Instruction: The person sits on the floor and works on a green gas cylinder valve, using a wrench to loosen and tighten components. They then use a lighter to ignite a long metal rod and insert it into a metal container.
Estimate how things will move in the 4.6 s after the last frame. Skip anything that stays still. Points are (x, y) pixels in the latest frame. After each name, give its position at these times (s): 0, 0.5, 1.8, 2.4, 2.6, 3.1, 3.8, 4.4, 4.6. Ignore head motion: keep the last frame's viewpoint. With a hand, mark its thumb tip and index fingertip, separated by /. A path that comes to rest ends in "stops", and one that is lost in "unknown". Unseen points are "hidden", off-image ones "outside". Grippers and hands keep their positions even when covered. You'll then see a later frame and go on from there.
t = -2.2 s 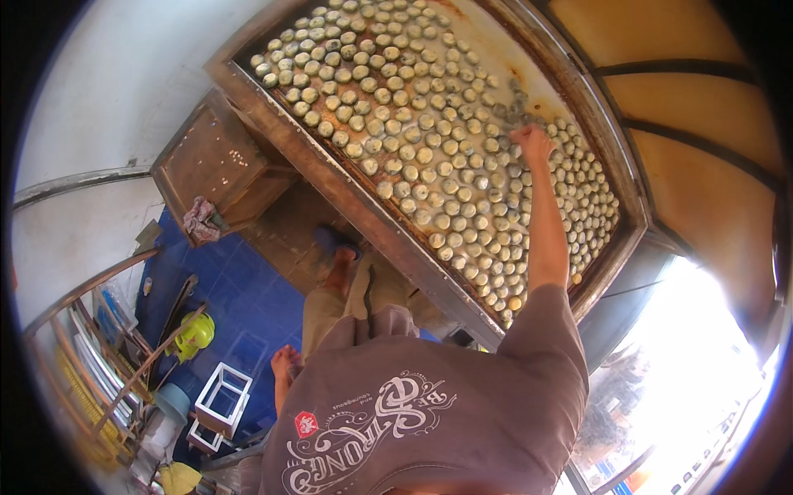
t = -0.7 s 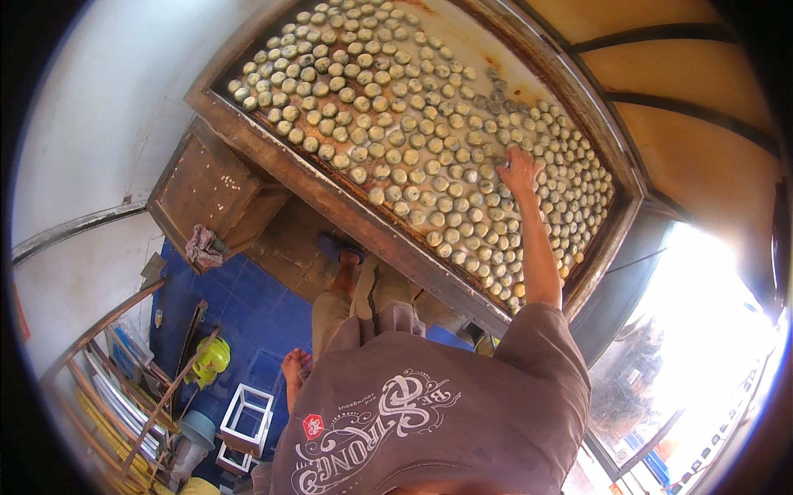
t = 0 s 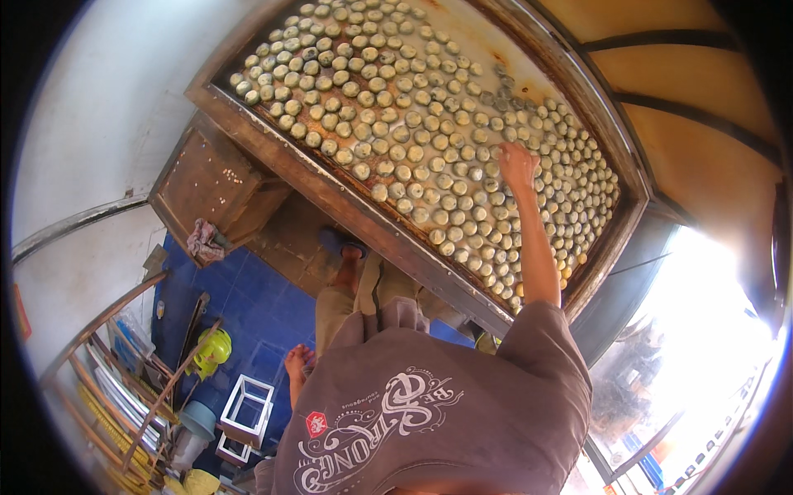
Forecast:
right hand: (500, 157)/(501, 146) (517, 128)/(518, 116) (509, 104)/(521, 100) (502, 83)/(518, 84) (496, 75)/(511, 76) (508, 95)/(517, 85) (501, 109)/(510, 104) (491, 108)/(499, 100) (486, 116)/(493, 106)

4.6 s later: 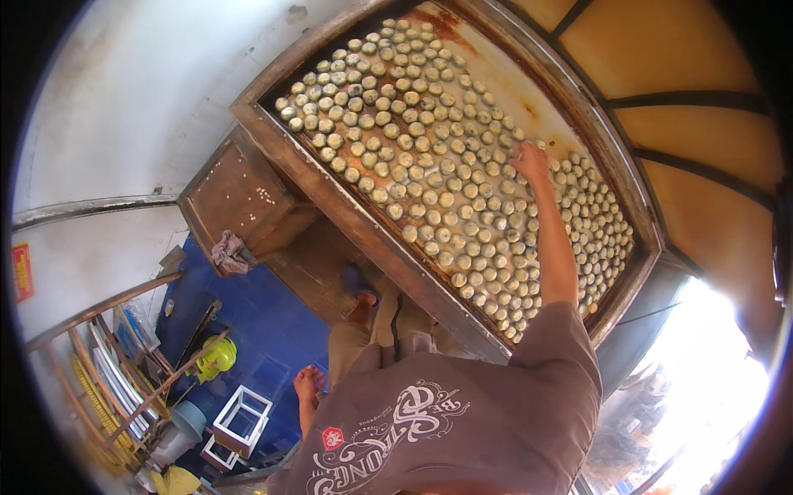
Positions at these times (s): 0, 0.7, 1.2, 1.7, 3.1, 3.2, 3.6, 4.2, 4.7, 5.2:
red checked cloth: (228, 252) (228, 252) (228, 252) (228, 252) (228, 252) (228, 252) (228, 252) (230, 243) (246, 233) (323, 400)
grey-green cloth: (247, 256) (247, 256) hidden hidden hidden hidden hidden (251, 244) (253, 240) (349, 395)
left hand: (309, 365)/(312, 366) (317, 367)/(318, 368) (323, 387)/(328, 385) (351, 405)/(351, 402) (261, 420)/(262, 420) (249, 411)/(252, 411) (234, 327)/(235, 328) (257, 252)/(241, 221) (245, 228)/(241, 217) (303, 365)/(325, 363)
right hand: (513, 163)/(521, 154) (448, 174)/(450, 170) (268, 332)/(267, 330) (245, 348)/(245, 342) (319, 371)/(321, 370) (340, 379)/(342, 379) (351, 398)/(352, 396) (335, 421)/(335, 421) (318, 370)/(326, 367) (310, 375)/(336, 356)

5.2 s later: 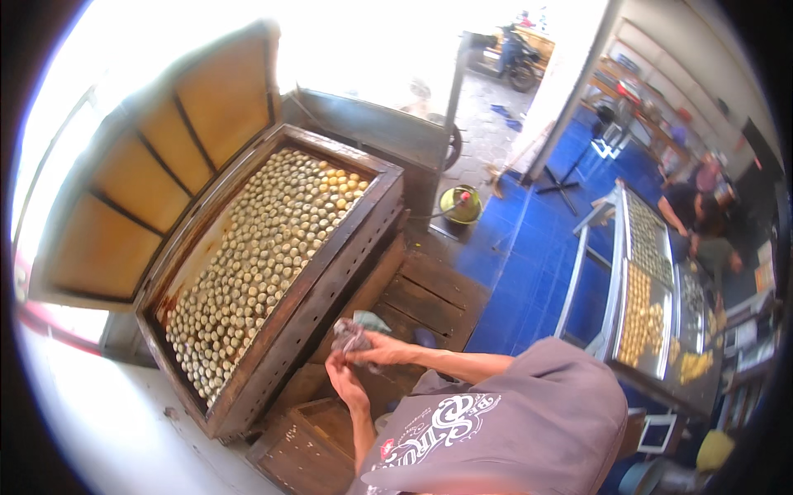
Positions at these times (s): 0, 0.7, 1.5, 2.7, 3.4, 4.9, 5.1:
red checked cloth: (351, 340) (395, 217) (328, 210) (156, 59) (156, 68) (131, 90) (128, 93)
grey-green cloth: (370, 324) (424, 218) (358, 184) (384, 140) (299, 103) (394, 144) (417, 181)
large metal oven lid: (161, 173) (161, 173) (161, 173) (175, 139) (184, 133) (181, 140) (181, 132)
bent metal prop rod: hidden hidden hidden hidden (295, 109) (367, 134) (372, 156)
left hand: (341, 366)/(339, 348) (352, 233)/(359, 221) (331, 197)/(334, 193) (164, 60)/(147, 68) (151, 71)/(152, 63) (120, 97)/(131, 77) (122, 99)/(127, 84)
right hand: (351, 359)/(341, 342) (428, 203)/(414, 199) (355, 186)/(346, 189) (393, 129)/(378, 132) (295, 96)/(293, 95) (397, 144)/(393, 140) (413, 177)/(411, 172)

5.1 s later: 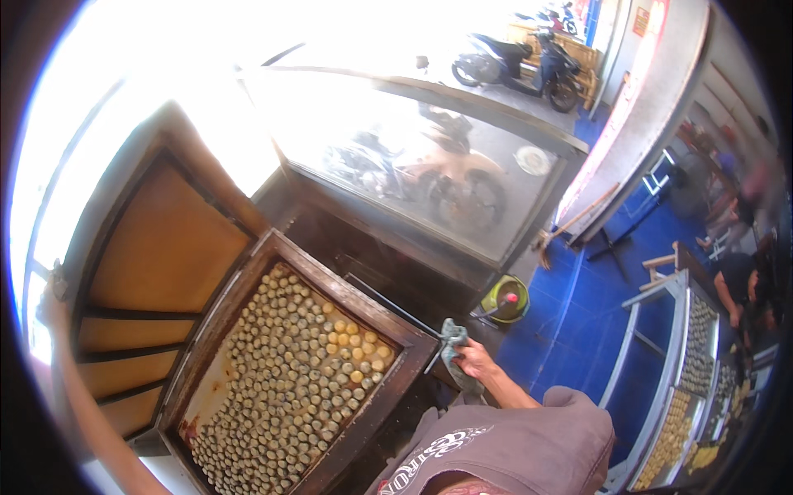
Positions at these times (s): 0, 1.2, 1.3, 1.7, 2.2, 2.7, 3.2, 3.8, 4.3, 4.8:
red checked cloth: (57, 282) (155, 426) (176, 441) (235, 476) (317, 487) (278, 474) stops
grey-green cloth: (456, 349) (78, 252) (108, 317) (213, 443) (309, 425) (300, 436) hidden hidden hidden hidden
large metal oven lid: (143, 272) (156, 446) (166, 465) (200, 468) (239, 432) (306, 447) stops
left hand: (54, 294)/(51, 270) (170, 404)/(161, 398) (195, 420)/(186, 417) (271, 447)/(262, 444) (325, 489)/(311, 484) (295, 453)/(286, 434) (466, 469)/(479, 458) outside/(538, 493) (551, 487)/(556, 477) outside
right hand: (451, 343)/(448, 334) (48, 236)/(30, 215) (71, 308)/(55, 298) (207, 460)/(211, 451) (309, 464)/(306, 454) (382, 429)/(378, 423) outside outside outside outside

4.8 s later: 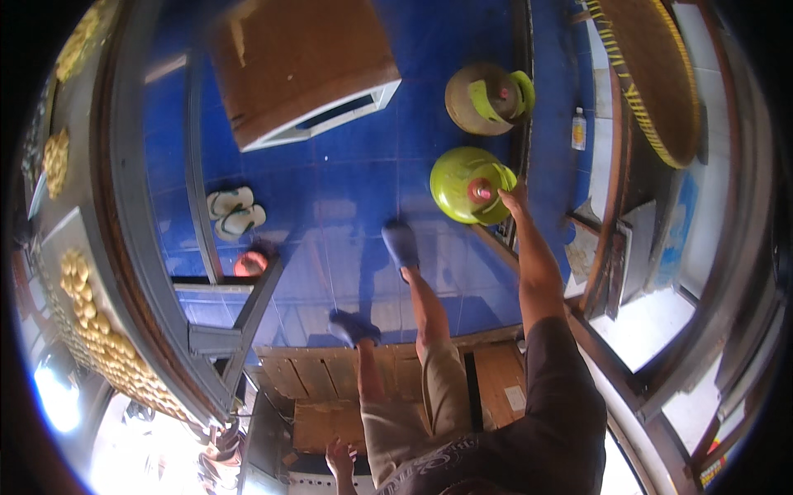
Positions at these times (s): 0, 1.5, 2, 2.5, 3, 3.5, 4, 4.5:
bright green gas cylinder: (472, 186) (484, 461) (537, 465) (529, 445) (477, 421) (315, 392) (240, 397) (232, 393)
purple lighter: hidden hidden hidden hidden outside outside (341, 479) hidden
right hand: (503, 184)/(513, 181) (488, 483)/(498, 472) (541, 483)/(548, 471) (511, 451)/(505, 440) (415, 424)/(411, 411) (315, 394)/(321, 397) (237, 398)/(237, 398) (230, 399)/(229, 387)

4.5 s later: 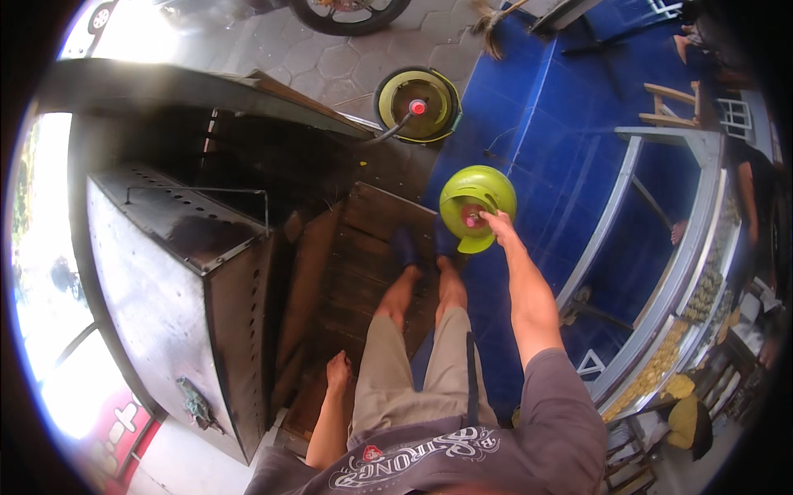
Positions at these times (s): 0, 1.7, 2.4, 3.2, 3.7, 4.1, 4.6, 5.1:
bright green gas cylinder: (477, 207) (472, 165) (469, 165) (469, 165) (469, 165) (469, 165) (481, 157) (475, 157)
left hand: (342, 351)/(349, 363) (382, 216)/(375, 213) (361, 183)/(356, 180) unknown
right hand: (479, 211)/(485, 209) (492, 149)/(497, 139) (392, 142)/(388, 132) (403, 163)/(401, 158) (403, 169)/(400, 163) unknown

